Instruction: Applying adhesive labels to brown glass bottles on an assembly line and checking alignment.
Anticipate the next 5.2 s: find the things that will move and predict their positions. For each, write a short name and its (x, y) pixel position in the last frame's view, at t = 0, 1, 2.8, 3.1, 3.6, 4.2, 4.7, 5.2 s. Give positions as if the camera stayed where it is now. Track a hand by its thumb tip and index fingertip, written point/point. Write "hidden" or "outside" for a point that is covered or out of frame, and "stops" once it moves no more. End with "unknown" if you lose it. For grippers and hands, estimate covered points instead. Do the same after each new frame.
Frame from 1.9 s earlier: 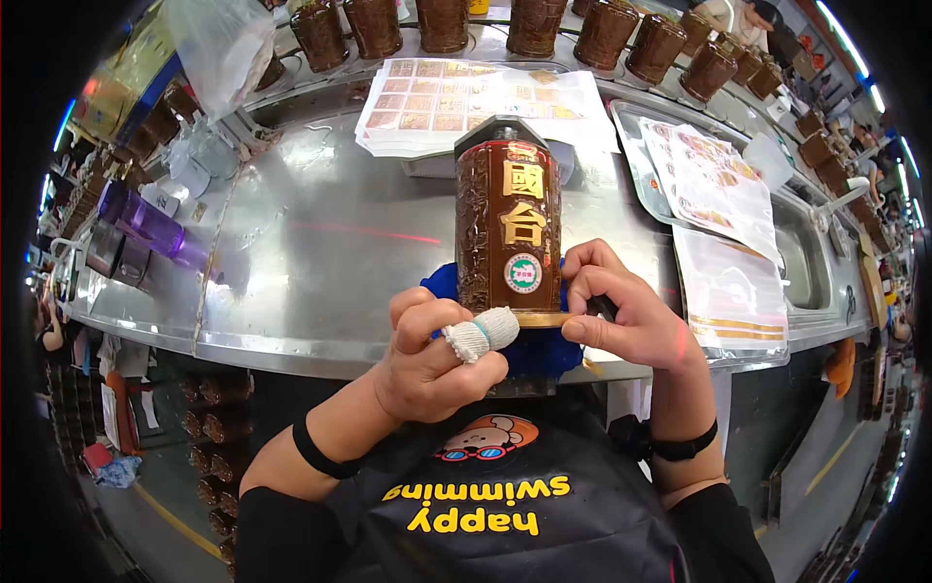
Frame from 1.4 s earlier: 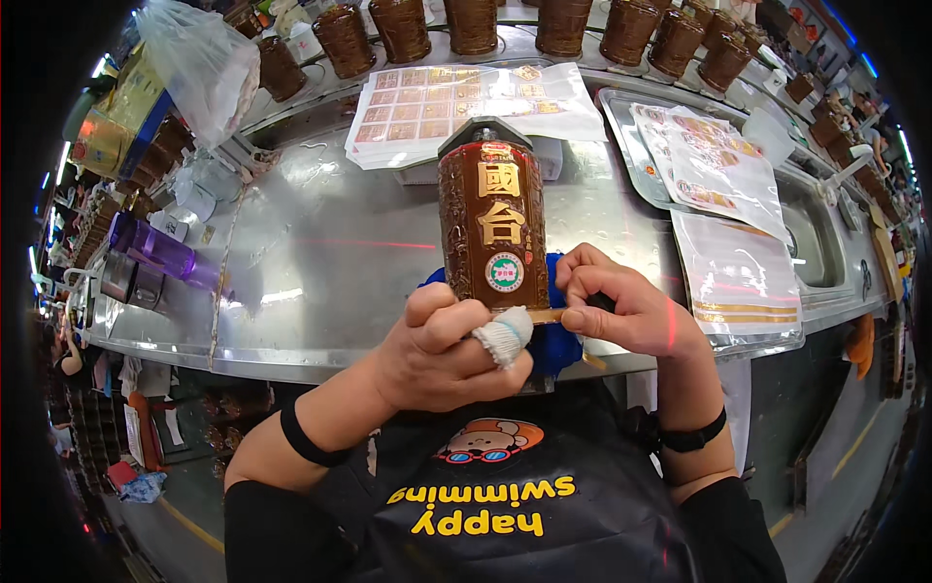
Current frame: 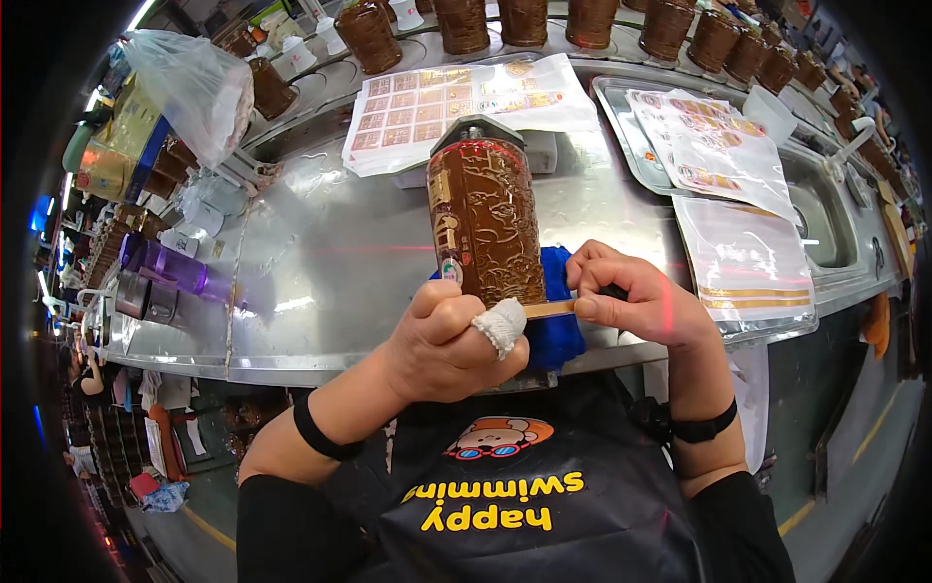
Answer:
gold strip label: (539, 310) (532, 311) (521, 314) (534, 312) (536, 310) (528, 311) (519, 313) (531, 310)
green scraper with black grip: (610, 293) (607, 289) hidden hidden hidden hidden (578, 312) (574, 314)
right hand: (577, 315)/(596, 314) (570, 306)/(593, 311) (559, 314)/(577, 320) (559, 314)/(569, 318) (552, 316)/(564, 318) (548, 319)/(556, 319) (544, 339)/(560, 325) (539, 335)/(560, 320)

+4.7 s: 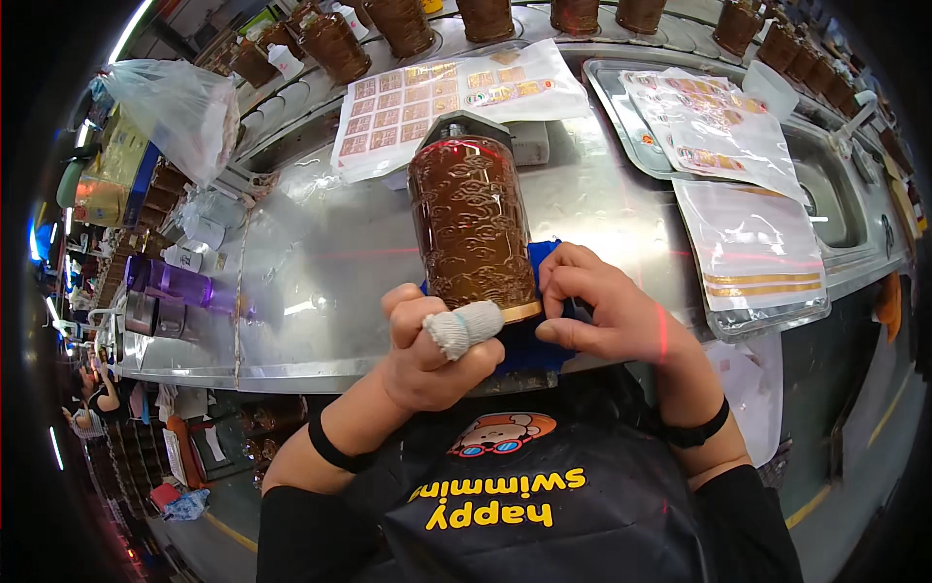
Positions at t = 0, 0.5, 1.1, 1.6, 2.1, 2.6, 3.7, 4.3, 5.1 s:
brown embossed glass bottle: (472, 224) (475, 224) (483, 223) (540, 192) (572, 167) (553, 185) (480, 219) (476, 226) (472, 226)
gold strip label: (517, 312) (529, 309) (548, 303) (568, 245) (608, 221) (583, 244) (502, 303) (515, 313) (491, 315)
green scraper with black grip: (578, 309) (574, 310) hidden hidden hidden hidden (572, 306) (569, 317) (553, 303)
left hand: (486, 353)/(489, 359) (489, 353)/(504, 352) (484, 360)/(510, 354) (279, 411)/(264, 399) (249, 438)/(239, 427) (323, 410)/(317, 402) (451, 360)/(435, 354) (473, 357)/(478, 361) (484, 325)/(469, 265)
right hand: (543, 337)/(560, 323) (539, 334)/(559, 317) (551, 326)/(570, 314) (598, 274)/(595, 242) (618, 259)/(625, 224) (590, 265)/(596, 233) (540, 310)/(561, 303) (538, 318)/(562, 311) (555, 277)/(553, 237)

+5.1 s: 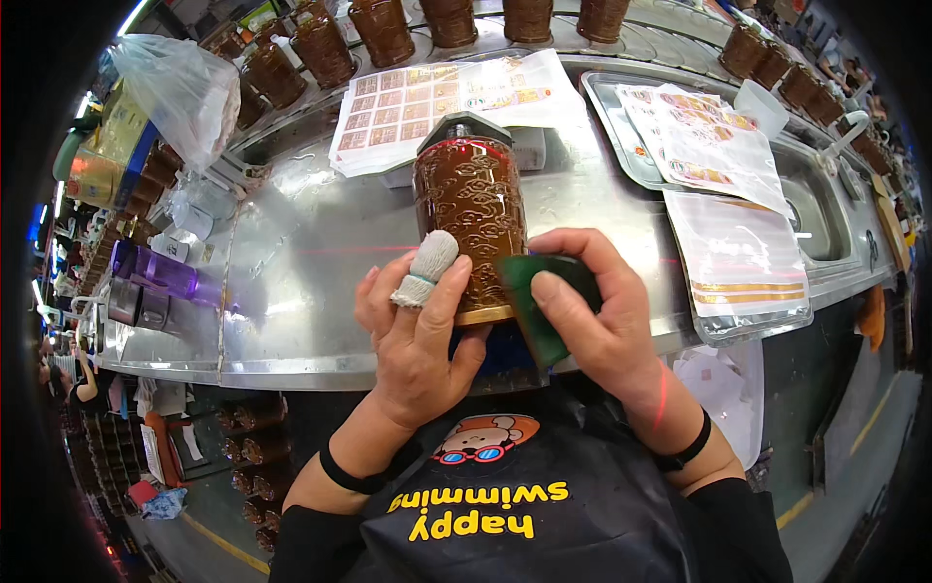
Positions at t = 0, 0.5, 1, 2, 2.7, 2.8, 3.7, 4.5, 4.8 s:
brown embossed glass bottle: (472, 226) (469, 228) (475, 223) (476, 226) (474, 226) (474, 225) (476, 232) (489, 255) (490, 249)
gold strip label: (486, 315) (474, 318) (496, 310) (483, 314) (484, 313) (483, 313) (484, 317) (498, 360) (499, 354)
green scraper with black grip: (550, 303) (545, 307) (557, 306) (554, 312) (569, 315) (574, 314) (595, 328) hidden hidden
left hand: (478, 325)/(468, 264) (478, 321)/(446, 256) (511, 319)/(472, 239) (482, 311)/(442, 246) (475, 307)/(428, 246) (476, 306)/(427, 246) (471, 313)/(425, 253) (472, 332)/(433, 270) (475, 331)/(436, 268)
right hand: (552, 278)/(551, 239) (541, 289)/(541, 262) (549, 287)/(548, 263) (548, 293)/(546, 270) (561, 301)/(559, 278) (569, 298)/(567, 276) (590, 331)/(590, 302) (516, 72)/(520, 53) (526, 54)/(528, 50)

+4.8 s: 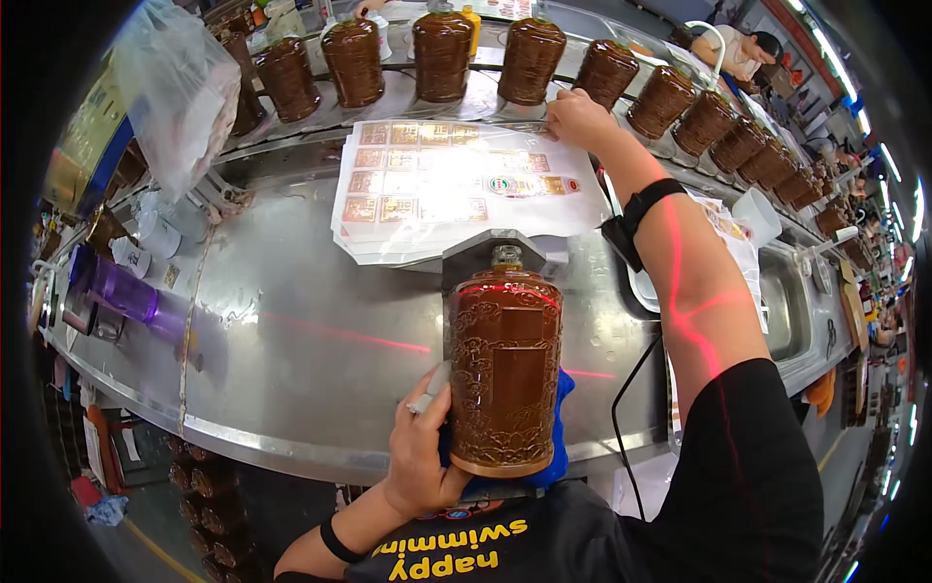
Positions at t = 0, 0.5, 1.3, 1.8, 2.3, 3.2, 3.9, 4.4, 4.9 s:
brown embossed glass bottle: (504, 370) (499, 373) (521, 385) (503, 363) stops
gold strip label: (501, 469) (501, 466) (525, 468) (503, 453) stops
green scraper with black grip: hidden (635, 295) (602, 327) (583, 343) (582, 343) (574, 352) (574, 347) (596, 337) (578, 344)
square gold character label: hidden (561, 300) (538, 403) (516, 349) (514, 356) stops
left hand: (480, 449)/(446, 383) (468, 437)/(430, 354) (509, 395)/(509, 380) (502, 342)/(465, 294) (499, 355)/(460, 296) (499, 367)/(461, 296) (485, 358)/(454, 294) (501, 369)/(460, 295) (504, 365)/(457, 294)
right hand: (551, 125)/(552, 121) (583, 295)/(598, 285) (560, 400)/(577, 386) (538, 347)/(551, 337) (537, 350)/(555, 336) (531, 358)/(554, 341) (528, 356)/(552, 336) (545, 352)/(565, 328) (523, 362)/(557, 334)

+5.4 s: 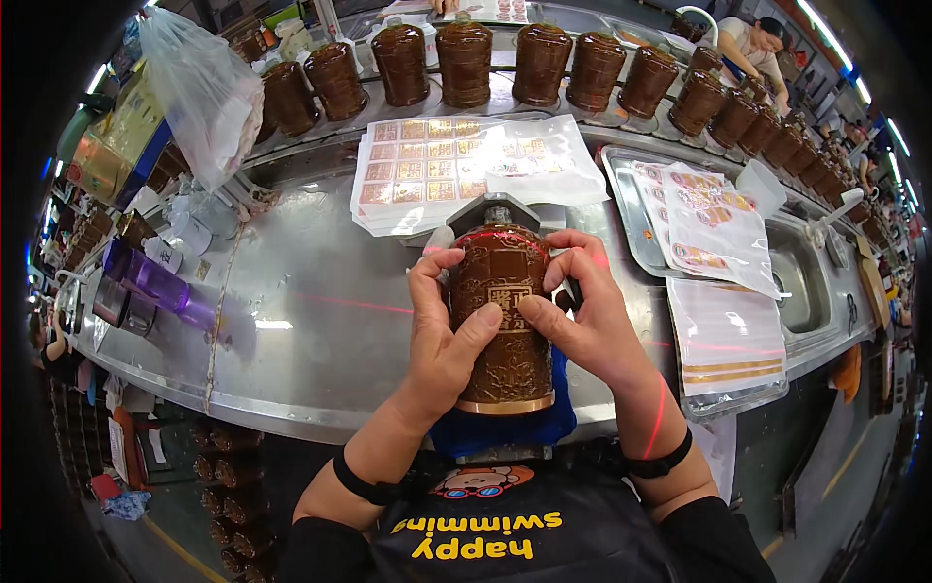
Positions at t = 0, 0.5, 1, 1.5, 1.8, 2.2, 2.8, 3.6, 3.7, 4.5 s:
green scraper with black grip: (569, 296) (568, 297) (571, 293) (570, 292) (570, 296) (572, 293) (518, 286) (591, 272) (593, 279) (542, 364)
left hand: (497, 310)/(460, 252) (500, 296)/(465, 248) (507, 302)/(463, 243) (511, 311)/(464, 239) (516, 319)/(468, 241) (507, 306)/(468, 237) (522, 423)/(511, 359) (491, 423)/(469, 367) (490, 424)/(468, 357) (460, 392)/(437, 332)
right hand: (519, 311)/(552, 288) (521, 311)/(551, 289) (529, 304)/(550, 289) (528, 306)/(549, 286) (528, 309)/(550, 288) (533, 300)/(549, 289) (529, 304)/(522, 287) (566, 283)/(573, 265) (578, 266)/(586, 253) (527, 366)/(525, 347)

